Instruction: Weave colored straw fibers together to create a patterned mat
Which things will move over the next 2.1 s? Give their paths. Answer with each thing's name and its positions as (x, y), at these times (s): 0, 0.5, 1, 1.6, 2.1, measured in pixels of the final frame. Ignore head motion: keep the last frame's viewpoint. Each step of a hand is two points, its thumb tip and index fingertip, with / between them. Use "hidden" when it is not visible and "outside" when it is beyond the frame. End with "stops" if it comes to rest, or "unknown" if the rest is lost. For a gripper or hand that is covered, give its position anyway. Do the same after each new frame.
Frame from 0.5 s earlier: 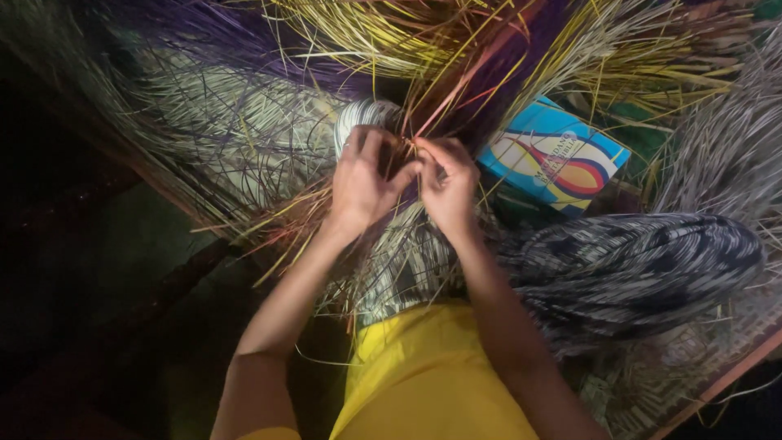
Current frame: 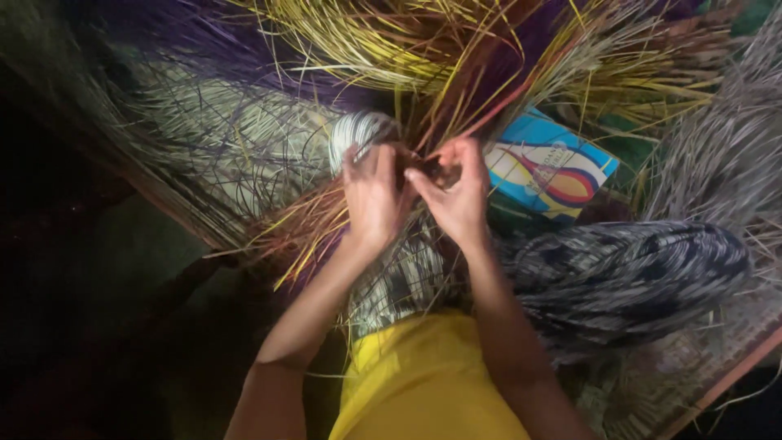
left hand: (416, 177)/(403, 158) (426, 182)/(411, 182) (404, 171)/(392, 159) (417, 191)/(416, 184) (424, 195)/(419, 199)
right hand: (412, 169)/(441, 150) (410, 136)/(424, 130) (481, 140)/(477, 151) (420, 145)/(401, 128) (420, 134)/(420, 133)

